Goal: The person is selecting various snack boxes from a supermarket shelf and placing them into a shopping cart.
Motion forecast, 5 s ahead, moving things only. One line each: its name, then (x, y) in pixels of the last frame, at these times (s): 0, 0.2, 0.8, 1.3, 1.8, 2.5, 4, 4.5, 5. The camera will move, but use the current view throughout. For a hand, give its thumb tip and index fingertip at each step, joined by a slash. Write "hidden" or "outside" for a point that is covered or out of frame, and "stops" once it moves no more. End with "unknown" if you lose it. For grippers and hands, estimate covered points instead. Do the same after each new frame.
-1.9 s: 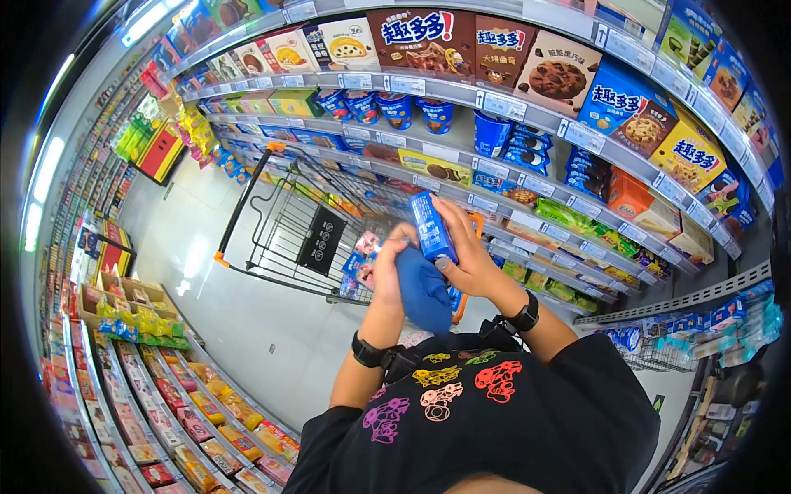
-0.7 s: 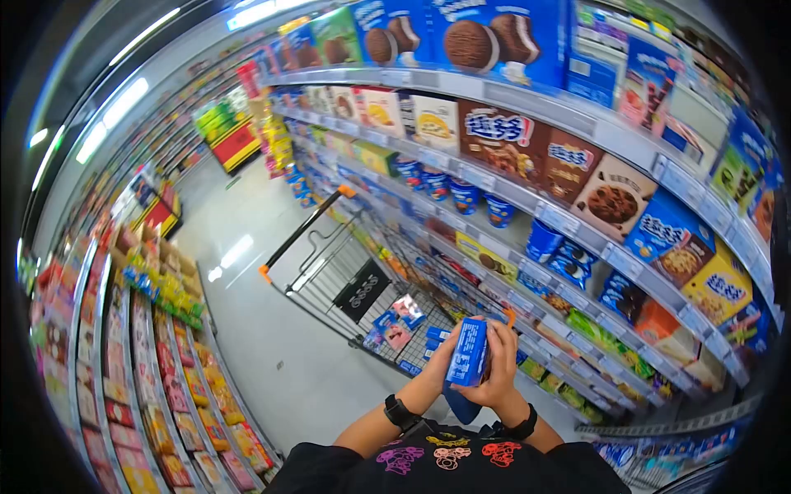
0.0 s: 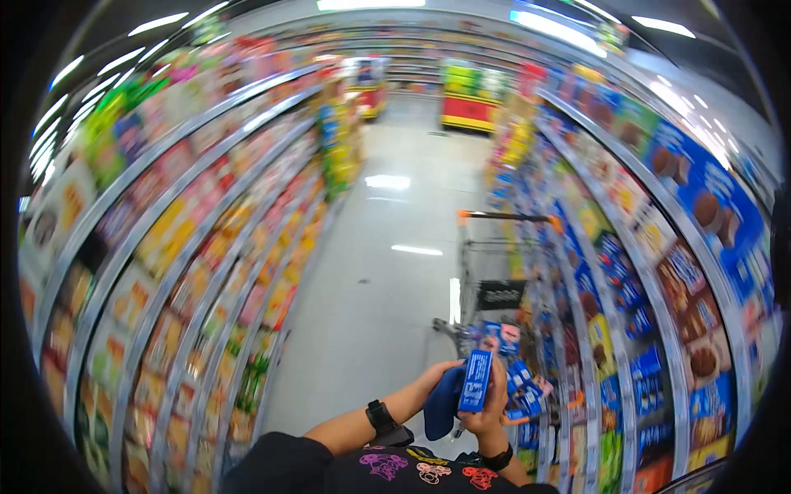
blue cookie box with cream-yellow picture: (476, 382) (378, 414) (287, 417) (308, 425) (351, 390) (369, 376) (355, 404) (352, 408) (346, 403)
dark blue cloth: (441, 403) (376, 425) (315, 466) (334, 450) (344, 421) (348, 420) (340, 441) (331, 459) (313, 447)
left hand: (463, 363)/(477, 371) (386, 379)/(401, 384) (307, 413)/(326, 420) (314, 390)/(336, 395) (326, 377)/(353, 369) (343, 386)/(356, 368) (333, 396)/(355, 403) (309, 427)/(352, 409) (320, 435)/(332, 399)
right hand: (448, 413)/(490, 363) (363, 443)/(389, 388) (286, 441)/(295, 397) (309, 443)/(301, 415) (344, 425)/(346, 392) (386, 370)/(368, 355) (353, 418)/(376, 376) (356, 403)/(373, 377) (351, 391)/(357, 365)

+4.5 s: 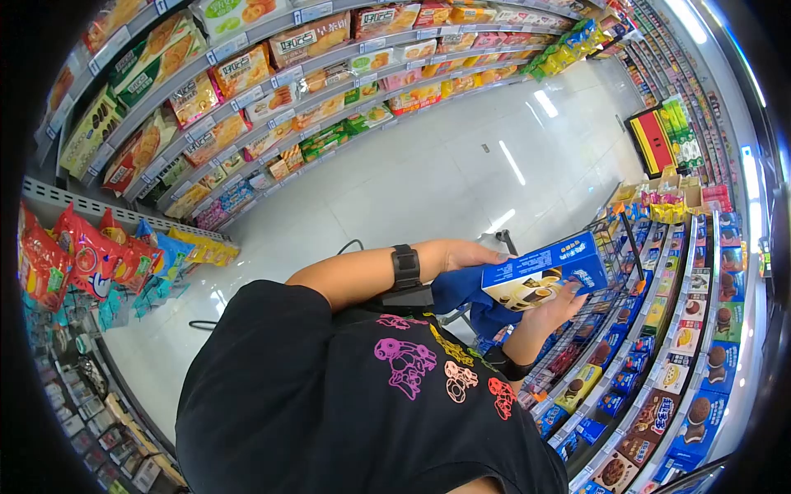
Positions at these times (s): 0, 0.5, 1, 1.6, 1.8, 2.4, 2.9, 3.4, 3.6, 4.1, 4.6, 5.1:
blue cookie box with cream-yellow picture: (544, 274) (535, 264) (516, 266) (506, 273) (512, 277) (504, 282) (561, 329) (566, 371) (566, 375) (562, 320) (550, 306) (550, 306)
dark blue cloth: (470, 296) (458, 269) (455, 272) (455, 272) (450, 285) (490, 265) (532, 331) (552, 371) (559, 365) (547, 318) (532, 304) (529, 320)
left hand: (508, 259)/(529, 271) (501, 273)/(522, 247) (501, 263)/(508, 242) (490, 253)/(505, 243) (479, 271)/(495, 264) (503, 258)/(514, 242) (554, 330)/(567, 320) (563, 386)/(578, 369) (572, 372)/(571, 368) (560, 317)/(555, 311) (542, 303)/(537, 298) (536, 329)/(531, 329)
right hand: (573, 281)/(582, 270) (568, 265)/(573, 247) (538, 250)/(531, 235) (520, 254)/(541, 235) (527, 258)/(551, 240) (511, 269)/(545, 256) (580, 318)/(598, 319) (581, 370)/(580, 377) (572, 377)/(566, 379) (564, 325)/(559, 324) (550, 322)/(546, 322) (538, 338)/(534, 343)

